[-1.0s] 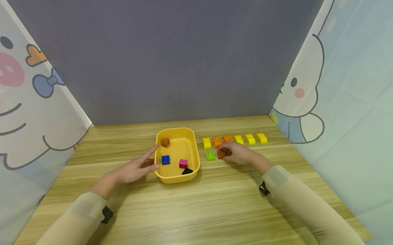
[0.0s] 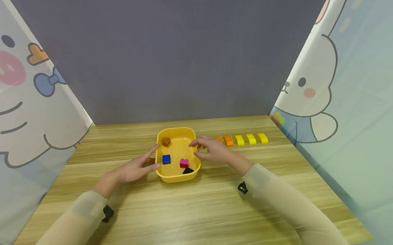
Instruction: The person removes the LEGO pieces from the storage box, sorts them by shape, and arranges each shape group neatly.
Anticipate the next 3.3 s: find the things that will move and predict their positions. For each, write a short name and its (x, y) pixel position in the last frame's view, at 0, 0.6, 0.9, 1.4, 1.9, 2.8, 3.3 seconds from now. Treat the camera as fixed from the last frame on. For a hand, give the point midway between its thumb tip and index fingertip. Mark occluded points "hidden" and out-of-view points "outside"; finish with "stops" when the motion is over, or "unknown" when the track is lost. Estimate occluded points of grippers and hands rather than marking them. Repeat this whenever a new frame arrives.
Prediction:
blue square LEGO brick: (166, 159) (166, 159) (167, 160) (169, 164) (172, 162) (173, 156) (200, 145)
right hand: (191, 152) (166, 158) (166, 163) (169, 168) (168, 164) (168, 158) (197, 149)

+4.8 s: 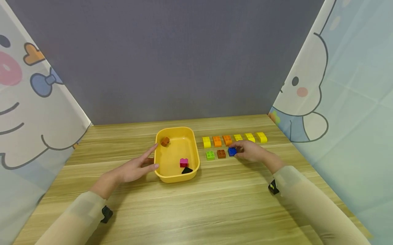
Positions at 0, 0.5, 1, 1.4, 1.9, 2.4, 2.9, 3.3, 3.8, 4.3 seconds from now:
right hand: (233, 153) (233, 153) (232, 149) (218, 146) (189, 149) (179, 162) (179, 164) (176, 165) (175, 163) (174, 162)

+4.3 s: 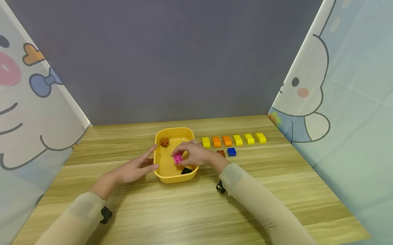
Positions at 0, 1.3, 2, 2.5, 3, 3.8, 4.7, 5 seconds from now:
pink square LEGO brick: (177, 159) (225, 140) (242, 148) (242, 150) (243, 150) hidden (243, 150) (243, 150)
right hand: (173, 163) (223, 144) (242, 152) (243, 153) (243, 152) (224, 144) (177, 167) (178, 172)

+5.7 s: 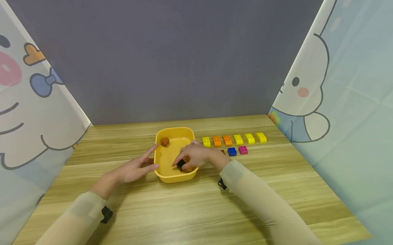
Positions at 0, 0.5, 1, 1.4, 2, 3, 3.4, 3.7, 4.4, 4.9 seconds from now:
black square LEGO brick: (181, 165) (181, 163) (183, 161) (182, 160) (182, 159) (202, 145) (227, 142) (243, 142) (254, 149) (254, 149)
right hand: (175, 171) (176, 168) (179, 165) (180, 165) (178, 163) (199, 148) (226, 145) (243, 144) (256, 152) (255, 151)

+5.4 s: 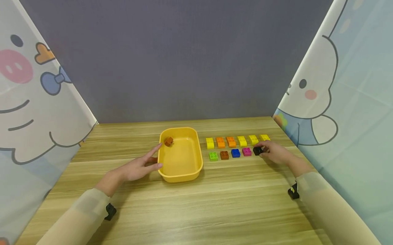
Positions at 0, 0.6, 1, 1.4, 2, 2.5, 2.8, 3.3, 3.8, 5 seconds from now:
brown square LEGO brick: (168, 142) (168, 142) (168, 142) (168, 142) (168, 142) (169, 143) (172, 146) (176, 147) (176, 146) (172, 140)
right hand: (259, 153) (259, 148) (240, 146) (203, 145) (168, 143) (166, 145) (167, 148) (171, 155) (170, 152) (168, 142)

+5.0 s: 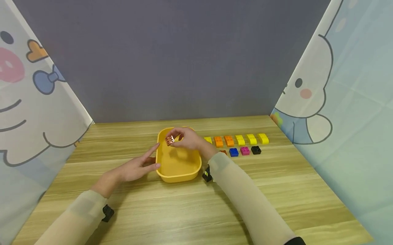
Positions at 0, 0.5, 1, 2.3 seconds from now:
brown square LEGO brick: (170, 140) (198, 139) (240, 140) (268, 148)
right hand: (166, 142) (197, 141) (242, 140) (272, 150)

